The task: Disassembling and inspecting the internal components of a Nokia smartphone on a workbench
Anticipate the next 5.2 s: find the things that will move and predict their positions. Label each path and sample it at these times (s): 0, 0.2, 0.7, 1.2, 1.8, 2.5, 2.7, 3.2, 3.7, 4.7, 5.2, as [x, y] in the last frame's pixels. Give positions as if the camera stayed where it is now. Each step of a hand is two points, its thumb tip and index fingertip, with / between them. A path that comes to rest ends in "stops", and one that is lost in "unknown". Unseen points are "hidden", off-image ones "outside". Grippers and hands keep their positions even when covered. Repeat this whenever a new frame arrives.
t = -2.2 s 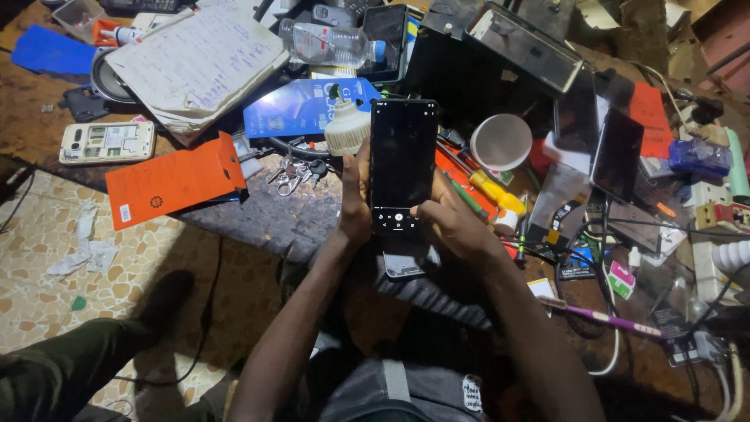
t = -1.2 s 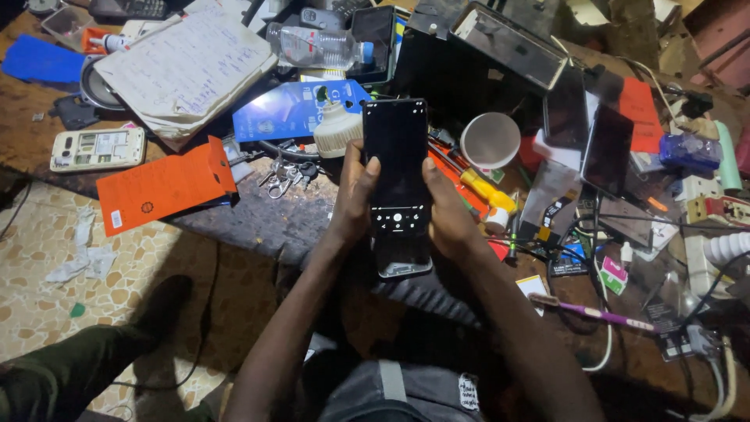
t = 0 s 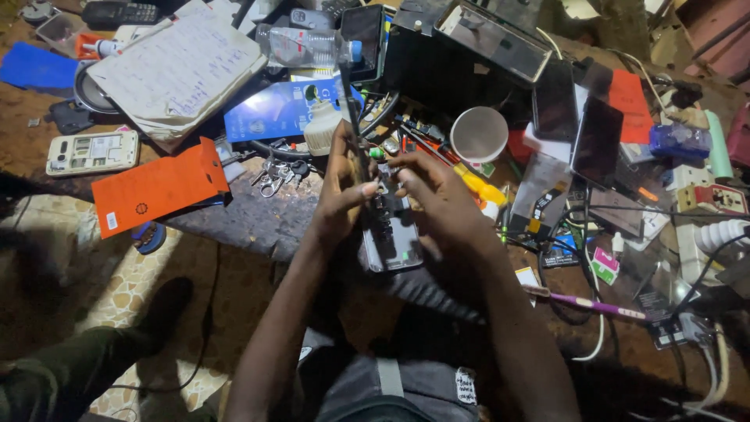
black Nokia smartphone without back cover: [350, 123] [338, 131] [325, 130] [328, 130] [328, 129] [333, 130] [334, 132] [332, 129] stops
left hand: [380, 195]/[360, 119] [354, 181]/[352, 110] [307, 166]/[354, 114] [318, 171]/[355, 116] [326, 169]/[353, 115] [337, 169]/[354, 118] [340, 170]/[358, 118] [336, 165]/[361, 119] [330, 166]/[355, 115] [331, 156]/[370, 133] [323, 161]/[360, 129]
right hand: [402, 175]/[388, 162] [397, 201]/[387, 173] [370, 231]/[377, 194] [354, 234]/[365, 196] [360, 219]/[370, 184] [365, 205]/[368, 179] [354, 205]/[360, 174] [342, 199]/[346, 181] [352, 196]/[348, 184] [362, 192]/[363, 190] [386, 242]/[387, 228]

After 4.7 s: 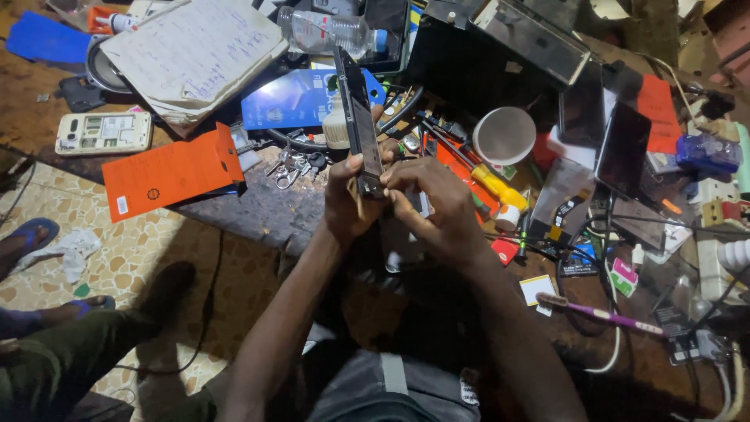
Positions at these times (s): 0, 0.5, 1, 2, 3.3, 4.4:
black Nokia smartphone without back cover: [357, 122] [352, 118] [358, 121] [349, 122] [360, 190] [399, 220]
left hand: [353, 150]/[395, 127] [345, 154]/[384, 122] [365, 163]/[380, 107] [355, 168]/[371, 105] [426, 229]/[397, 160] [410, 158]/[430, 170]
right hand: [388, 190]/[388, 187] [404, 241]/[406, 226] [379, 198]/[377, 189] [410, 219]/[415, 217] [428, 185]/[417, 182] [433, 185]/[430, 169]

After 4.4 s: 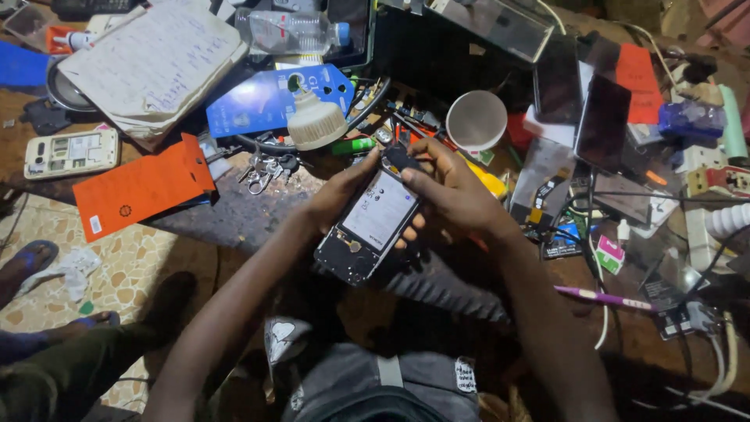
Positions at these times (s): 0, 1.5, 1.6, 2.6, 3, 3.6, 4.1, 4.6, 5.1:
left hand: [379, 152]/[402, 163] [369, 142]/[401, 180] [368, 141]/[402, 176] [383, 140]/[416, 174] [388, 151]/[415, 164] [365, 153]/[402, 128] [361, 146]/[411, 150] [361, 142]/[396, 171] [365, 148]/[395, 178]
right hand: [401, 178]/[397, 162] [392, 167]/[400, 152] [394, 166]/[400, 150] [402, 158]/[400, 148] [403, 154]/[401, 148] [398, 156]/[391, 166] [399, 152]/[395, 165] [398, 164]/[387, 175] [406, 161]/[394, 178]

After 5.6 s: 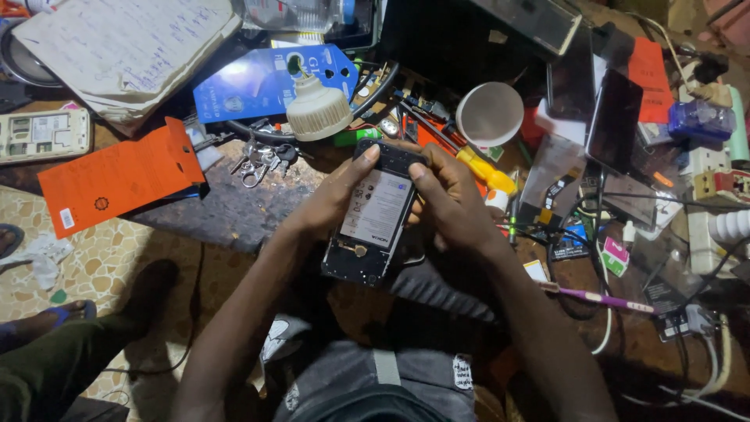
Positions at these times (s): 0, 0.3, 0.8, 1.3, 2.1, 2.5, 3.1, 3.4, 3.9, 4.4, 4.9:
black Nokia smartphone without back cover: [374, 213] [372, 215] [374, 218] [359, 207] [358, 198] [361, 188] [372, 195] [383, 175] [386, 173] stops
left hand: [388, 148]/[419, 172] [383, 143]/[424, 154] [388, 166]/[420, 131] [351, 143]/[397, 122] [342, 131]/[394, 124] [360, 145]/[398, 137] [421, 221]/[443, 202] [356, 235]/[336, 162] [376, 206]/[371, 157] [354, 190]/[367, 154] [360, 191]/[371, 159]
right hand: [410, 156]/[407, 175] [417, 152]/[404, 178] [398, 161]/[399, 177] [473, 163]/[469, 166] [408, 142]/[405, 154] [440, 155]/[429, 179] [437, 170]/[403, 176] [433, 174]/[403, 151] [421, 201]/[402, 150] [413, 197]/[404, 151] [426, 179]/[404, 147]

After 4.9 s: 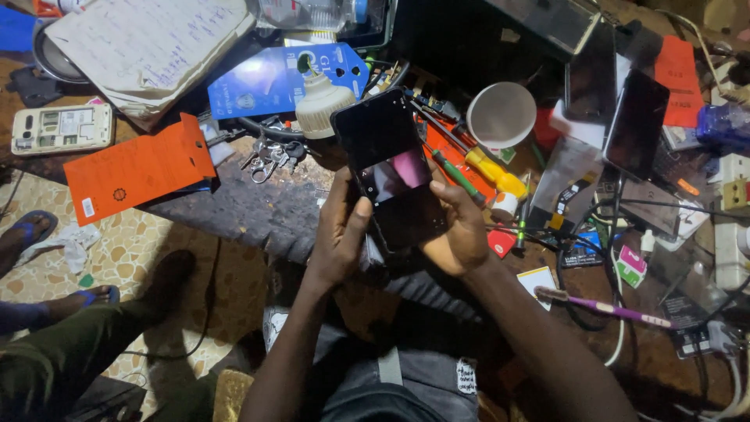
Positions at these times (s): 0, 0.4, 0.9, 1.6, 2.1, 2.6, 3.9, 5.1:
black Nokia smartphone without back cover: [389, 173] [390, 171] [394, 169] [396, 166] [398, 164] [396, 163] [364, 162] [380, 137]
left hand: [363, 196]/[377, 164] [374, 191]/[378, 166] [373, 180]/[382, 141] [411, 170]/[388, 129] [401, 171]/[391, 127] [348, 160]/[377, 133] [344, 148]/[400, 127] [362, 115]/[418, 95]
right hand: [433, 185]/[413, 151] [434, 186]/[414, 149] [435, 184]/[414, 148] [438, 183]/[421, 150] [437, 180]/[418, 151] [430, 186]/[400, 173] [415, 212]/[398, 182] [412, 191]/[412, 199]

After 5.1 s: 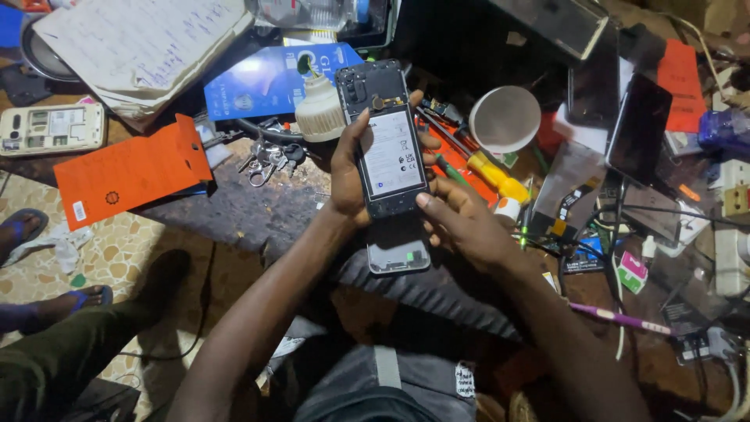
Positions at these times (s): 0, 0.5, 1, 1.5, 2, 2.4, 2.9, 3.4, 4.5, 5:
black Nokia smartphone without back cover: [383, 140] [397, 137] [380, 132] [351, 116] [347, 115] [349, 113] [359, 119] stops
green-handled precision screwdriver: [456, 177] [454, 176] [453, 176] [477, 187] [462, 246] [471, 230] [455, 193] stops
left hand: [365, 117]/[422, 97] [400, 167]/[434, 143] [400, 189]/[418, 152] [381, 171]/[389, 108] [382, 165]/[389, 120] [378, 169]/[386, 104] [390, 171]/[399, 130] [388, 173]/[399, 134] [389, 176]/[400, 143] [391, 178]/[402, 142]
right hand: [415, 194]/[415, 202] [432, 185]/[429, 203] [444, 189]/[457, 164] [484, 203]/[474, 185] [467, 250]/[455, 240] [477, 234]/[470, 231] [469, 192]/[451, 208] [465, 196]/[452, 211] [466, 194]/[455, 205] [464, 196]/[454, 202]

